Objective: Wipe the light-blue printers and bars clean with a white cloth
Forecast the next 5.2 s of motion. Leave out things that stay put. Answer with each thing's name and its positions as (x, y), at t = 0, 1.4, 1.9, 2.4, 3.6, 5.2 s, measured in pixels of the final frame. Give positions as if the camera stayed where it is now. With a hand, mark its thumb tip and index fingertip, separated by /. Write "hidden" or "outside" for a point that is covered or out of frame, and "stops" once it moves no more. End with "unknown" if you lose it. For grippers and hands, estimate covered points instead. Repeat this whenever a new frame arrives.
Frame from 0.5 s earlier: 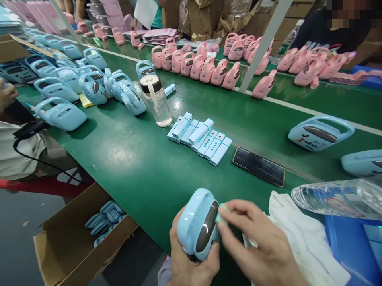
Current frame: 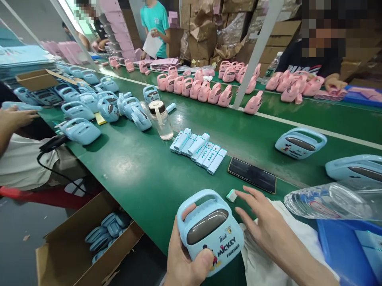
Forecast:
light-blue Mickey printer: (210, 233) (185, 193) (174, 186) (174, 186) (174, 186) (189, 199)
white wiping cloth: (269, 242) (274, 240) (252, 239) (229, 238) (230, 222) (244, 225)
clear plastic bottle with white cap: (334, 202) (334, 202) (334, 202) (334, 202) (284, 220) (317, 201)
left hand: (209, 237)/(193, 208) (187, 200)/(178, 182) (187, 208)/(175, 191) (233, 224)/(229, 216) (217, 206)/(216, 197) (194, 215)/(173, 196)
right hand: (241, 211)/(235, 197) (281, 236)/(275, 231) unknown

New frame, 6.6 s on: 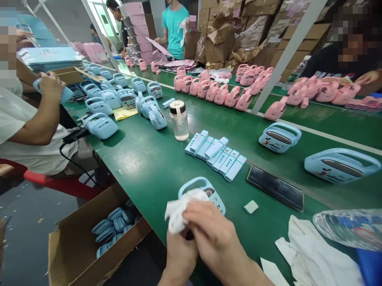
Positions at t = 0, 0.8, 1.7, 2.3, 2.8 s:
light-blue Mickey printer: (205, 215) (219, 237) (257, 229) (271, 234) (287, 264)
white wiping cloth: (182, 211) (265, 211) (253, 248) (297, 254) (325, 258)
right hand: (199, 216)/(188, 212) (272, 210)/(260, 199) (267, 262)/(261, 262) unknown

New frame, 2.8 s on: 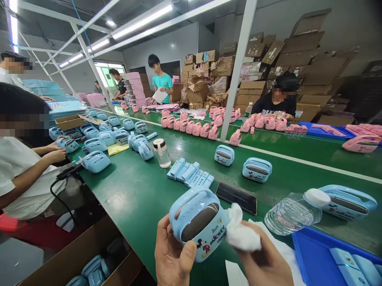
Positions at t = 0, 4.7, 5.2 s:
light-blue bar: (190, 172) (196, 150) (200, 152)
light-blue Mickey printer: (257, 169) (257, 169) (224, 156)
right hand: (232, 236)/(233, 222) (194, 162)/(196, 160) (227, 157)/(231, 155)

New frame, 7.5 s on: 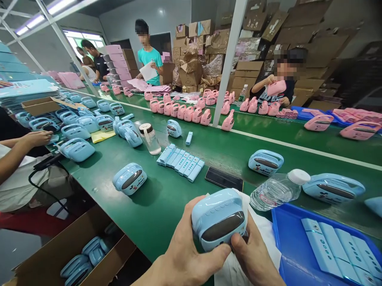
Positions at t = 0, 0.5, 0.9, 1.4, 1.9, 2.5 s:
white wiping cloth: (244, 208) (246, 213) (248, 211) (248, 213) (247, 211) (207, 244)
light-blue Mickey printer: (219, 220) (220, 221) (224, 225) (222, 220) (221, 219) (205, 204)
left hand: (225, 245)/(210, 199) (221, 253)/(208, 200) (220, 265)/(206, 199) (221, 256)/(207, 202) (219, 255)/(208, 201) (204, 221)/(196, 201)
right hand: (235, 230)/(226, 198) (238, 236)/(227, 203) (243, 239)/(231, 208) (232, 242)/(233, 202) (232, 241)/(230, 199) (207, 259)/(198, 238)

